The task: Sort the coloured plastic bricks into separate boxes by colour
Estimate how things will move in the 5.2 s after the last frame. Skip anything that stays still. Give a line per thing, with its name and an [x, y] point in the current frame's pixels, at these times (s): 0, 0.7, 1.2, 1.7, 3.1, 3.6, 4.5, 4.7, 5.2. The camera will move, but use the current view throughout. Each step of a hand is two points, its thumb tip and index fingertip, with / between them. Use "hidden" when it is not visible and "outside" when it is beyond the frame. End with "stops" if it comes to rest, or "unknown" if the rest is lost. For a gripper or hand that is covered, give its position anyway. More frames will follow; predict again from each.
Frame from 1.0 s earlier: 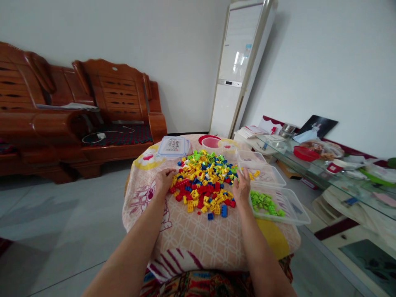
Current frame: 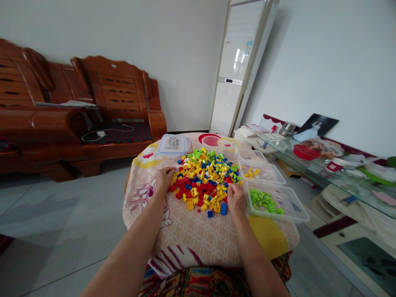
small yellow brick: hidden hidden [221, 188] [241, 170] hidden hidden hidden hidden hidden
small yellow brick: hidden hidden hidden hidden [216, 190] [244, 168] hidden hidden hidden
small yellow brick: hidden hidden hidden hidden hidden hidden [229, 189] [230, 188] [243, 169]
right hand: [231, 188]/[226, 186] [224, 189]/[222, 187] [223, 189]/[221, 187] [244, 175]/[243, 171] [221, 191]/[217, 190] [245, 173]/[245, 169] [232, 190]/[228, 189] [233, 189]/[230, 187] [244, 174]/[247, 166]

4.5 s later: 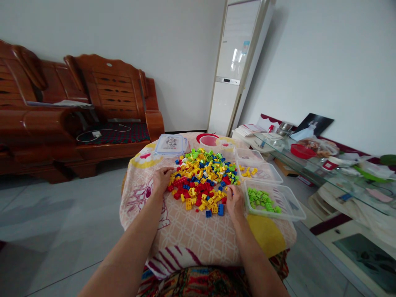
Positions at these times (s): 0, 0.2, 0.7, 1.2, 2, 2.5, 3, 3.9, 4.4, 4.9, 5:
small yellow brick: [227, 188] [228, 188] [241, 169] hidden hidden hidden hidden hidden hidden hidden hidden
small yellow brick: hidden hidden hidden hidden [220, 189] [220, 188] [240, 173] hidden hidden hidden hidden
small yellow brick: hidden hidden hidden hidden hidden hidden hidden [229, 186] [240, 173] hidden hidden
right hand: [230, 190]/[226, 188] [231, 188]/[228, 186] [242, 174]/[245, 165] [228, 205]/[226, 195] [226, 190]/[222, 185] [222, 191]/[220, 186] [240, 178]/[240, 170] [230, 188]/[228, 186] [240, 180]/[238, 175] [231, 222]/[229, 210] [229, 214]/[227, 204]

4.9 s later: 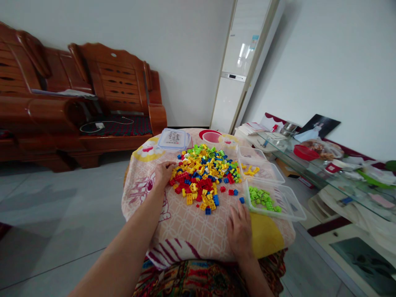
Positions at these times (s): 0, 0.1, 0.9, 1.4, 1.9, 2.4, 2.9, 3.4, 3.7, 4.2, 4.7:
small yellow brick: hidden hidden hidden hidden hidden hidden hidden hidden hidden [224, 187] [243, 168]
right hand: [231, 219]/[229, 207] [229, 211]/[227, 201] [204, 198]/[200, 193] [230, 182]/[226, 176] [228, 186]/[227, 182] [231, 185]/[227, 180] [245, 171]/[245, 165] [229, 183]/[226, 183] [225, 186]/[224, 182] [225, 186]/[223, 185] [243, 171]/[243, 169]

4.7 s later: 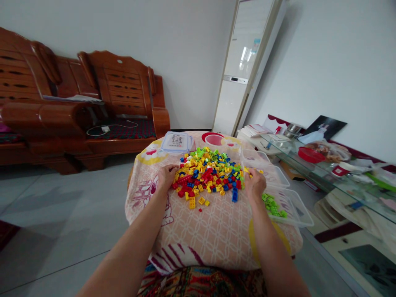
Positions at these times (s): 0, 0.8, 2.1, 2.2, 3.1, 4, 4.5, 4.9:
small yellow brick: hidden hidden hidden hidden hidden hidden [222, 190] [247, 170]
right hand: [247, 173]/[246, 172] [225, 184]/[222, 186] [240, 177]/[238, 175] [230, 184]/[227, 183] [246, 176]/[244, 176] [221, 195]/[218, 188] [222, 191]/[223, 189] [238, 177]/[238, 176]

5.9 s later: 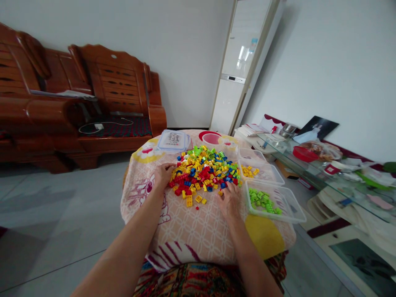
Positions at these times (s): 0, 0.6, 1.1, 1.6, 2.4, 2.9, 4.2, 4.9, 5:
small yellow brick: [221, 192] [245, 171] hidden hidden hidden hidden hidden hidden hidden
rounded yellow brick: hidden hidden hidden [222, 181] [225, 185] [245, 169] hidden hidden hidden
right hand: [219, 194]/[220, 193] [241, 171]/[240, 165] [188, 206]/[182, 202] [223, 188]/[217, 185] [226, 188]/[224, 182] [244, 174]/[245, 167] [224, 188]/[223, 186] [221, 192]/[218, 188] [218, 196]/[215, 192]

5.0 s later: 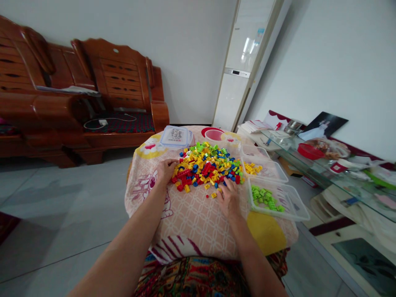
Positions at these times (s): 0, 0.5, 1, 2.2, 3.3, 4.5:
small yellow brick: [219, 191] [220, 189] [245, 165] hidden hidden hidden
left hand: [175, 164]/[178, 162] [176, 163]/[178, 162] [175, 163]/[177, 162] [175, 164]/[178, 162] [175, 161]/[178, 160] [209, 142]/[208, 137]
right hand: [220, 192]/[217, 188] [220, 190]/[218, 187] [245, 169]/[247, 165] [243, 170]/[240, 168] [224, 184]/[221, 180] [226, 184]/[221, 182]

